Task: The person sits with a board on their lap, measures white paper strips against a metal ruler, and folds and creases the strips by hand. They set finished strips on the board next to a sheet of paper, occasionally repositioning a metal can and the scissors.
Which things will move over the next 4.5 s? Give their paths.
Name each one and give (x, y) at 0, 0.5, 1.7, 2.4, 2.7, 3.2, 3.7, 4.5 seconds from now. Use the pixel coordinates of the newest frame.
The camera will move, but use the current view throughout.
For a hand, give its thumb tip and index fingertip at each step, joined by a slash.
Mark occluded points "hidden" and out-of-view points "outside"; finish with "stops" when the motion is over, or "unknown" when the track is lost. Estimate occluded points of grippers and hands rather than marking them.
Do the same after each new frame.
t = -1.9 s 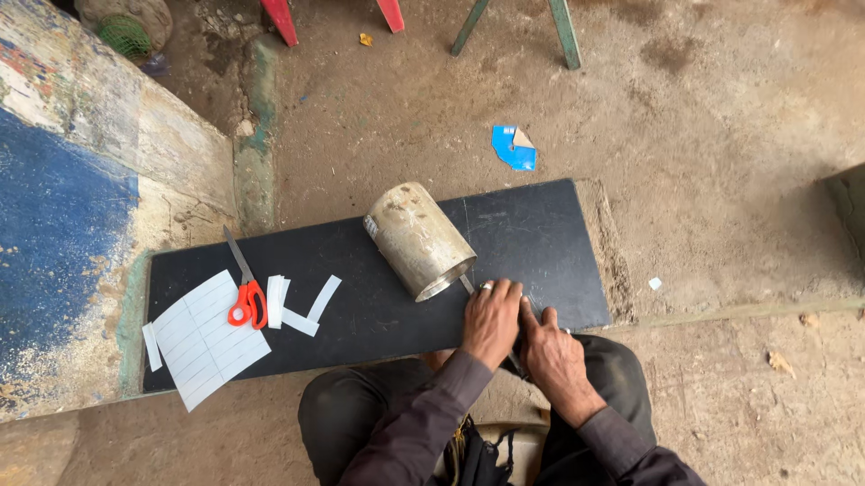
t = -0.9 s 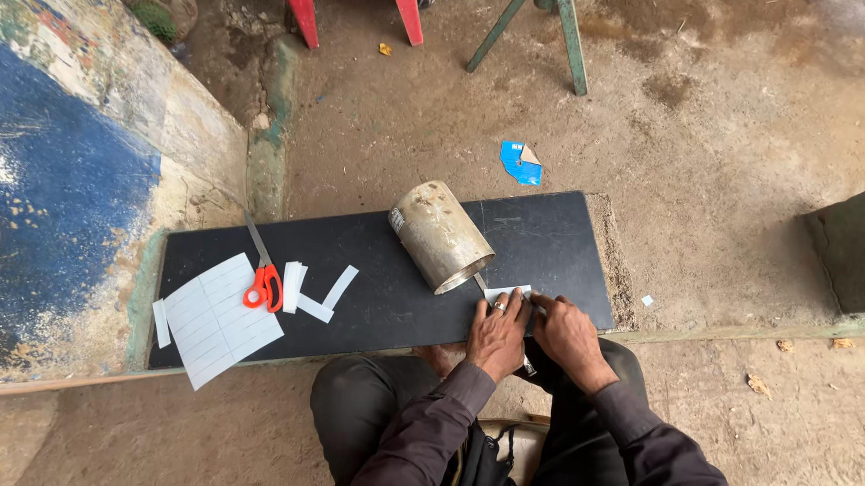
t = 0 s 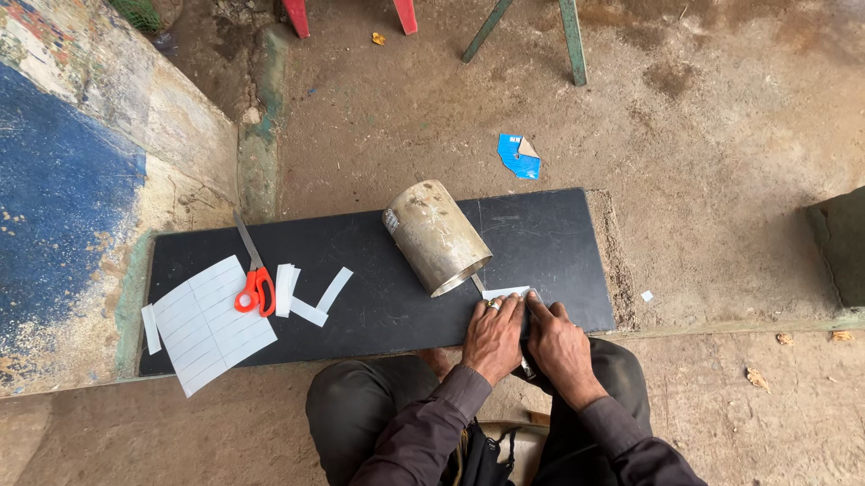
long steel ruler: hidden hidden hidden (563, 485) (594, 458) (538, 476) stops
white paper strip: (507, 292) (507, 292) (507, 293) (522, 293) (531, 294) (522, 395) (522, 444) (504, 434)
left hand: (512, 331)/(518, 294) (513, 334)/(518, 296) (517, 332)/(519, 294) (528, 302)/(529, 281) (537, 298)/(537, 278) (517, 416)/(515, 410) (493, 450)/(507, 417) (484, 429)/(493, 416)
right hand: (535, 319)/(532, 291) (532, 315)/(531, 289) (535, 327)/(535, 300) (471, 461)/(445, 423) (438, 472)/(419, 435) (497, 439)/(518, 414) (526, 435)/(522, 420) (491, 446)/(502, 415)

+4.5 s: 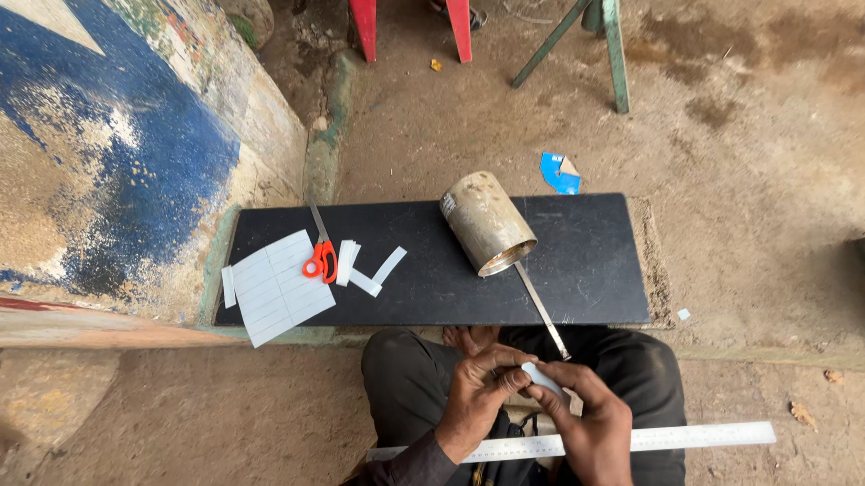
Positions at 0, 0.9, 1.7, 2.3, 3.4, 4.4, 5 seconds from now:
white paper strip: (543, 381) hidden hidden (515, 268) (511, 263) (508, 261) (504, 262)
left hand: (526, 373)/(534, 365) (506, 349)/(508, 341) (516, 355)/(524, 350) (518, 358)/(527, 354) (502, 278)/(469, 214) (492, 272)/(464, 179) (497, 268)/(470, 175)
right hand: (531, 391)/(542, 365) (508, 262)/(514, 254) (508, 258)/(515, 253) (505, 264)/(518, 256) (505, 272)/(520, 260) (505, 259)/(514, 258) (504, 253)/(511, 248)

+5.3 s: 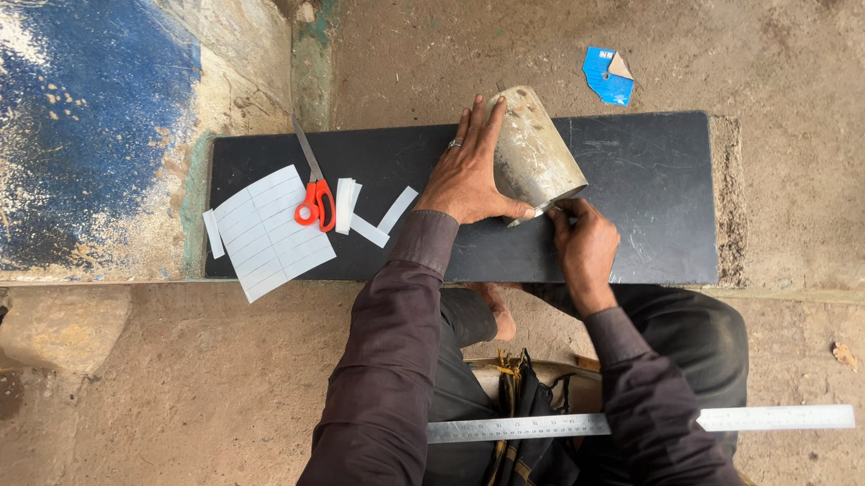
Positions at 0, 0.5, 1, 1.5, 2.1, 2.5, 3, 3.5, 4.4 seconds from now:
left hand: (533, 223)/(505, 94) (534, 223)/(505, 95) (532, 222)/(503, 97) (532, 221)/(503, 94) (534, 222)/(503, 92) (536, 214)/(498, 95) (539, 43)/(501, 71) (538, 61)/(503, 86) (526, 43)/(514, 84)
right hand: (548, 206)/(561, 202) (547, 195)/(561, 191) (550, 191)/(562, 189) (545, 192)/(558, 186) (550, 215)/(550, 196) (534, 211)/(531, 199) (571, 229)/(559, 207) (571, 220)/(552, 203) (580, 227)/(567, 211)

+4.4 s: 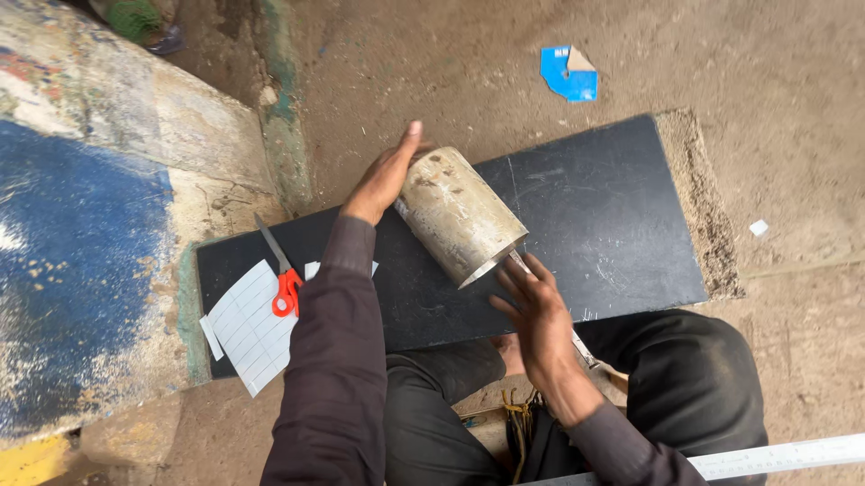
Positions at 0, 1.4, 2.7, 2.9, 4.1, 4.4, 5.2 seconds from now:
white paper strip: hidden (367, 328) (562, 462) (561, 461) (555, 467) stops
left hand: (417, 118)/(437, 142) (369, 328)/(360, 317) (539, 444)/(541, 431) (539, 444)/(541, 431) (539, 450)/(542, 439) stops
right hand: (529, 279)/(523, 254) (619, 384)/(593, 365) (568, 426)/(561, 416) (570, 429)/(563, 418) (565, 433)/(561, 422) (564, 436)/(560, 424) (560, 442)/(558, 427)

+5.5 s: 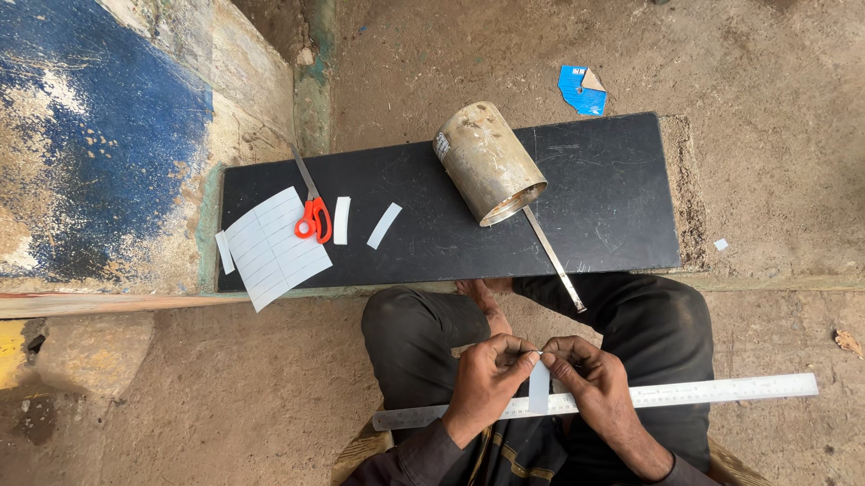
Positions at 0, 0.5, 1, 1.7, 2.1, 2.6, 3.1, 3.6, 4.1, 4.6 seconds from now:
white paper strip: (539, 385) (544, 381) (560, 337) (545, 376) (542, 370) (545, 370) (549, 364) (547, 365) (525, 376) (532, 379)
left hand: (534, 357)/(534, 357) (528, 355)/(532, 351) (527, 353)/(525, 340) (530, 356)/(540, 340) (525, 347)/(529, 329) (512, 344)/(546, 334) (510, 348)/(544, 328) (534, 357)/(538, 333) (525, 348)/(523, 347) (532, 354)/(533, 349)
right hand: (550, 361)/(545, 356) (550, 360)/(545, 353) (582, 330)/(576, 322) (551, 360)/(548, 350) (552, 356)/(550, 348) (555, 356)/(556, 351) (559, 353)/(561, 346) (560, 352)/(560, 338) (533, 379)/(529, 330) (550, 360)/(545, 349)

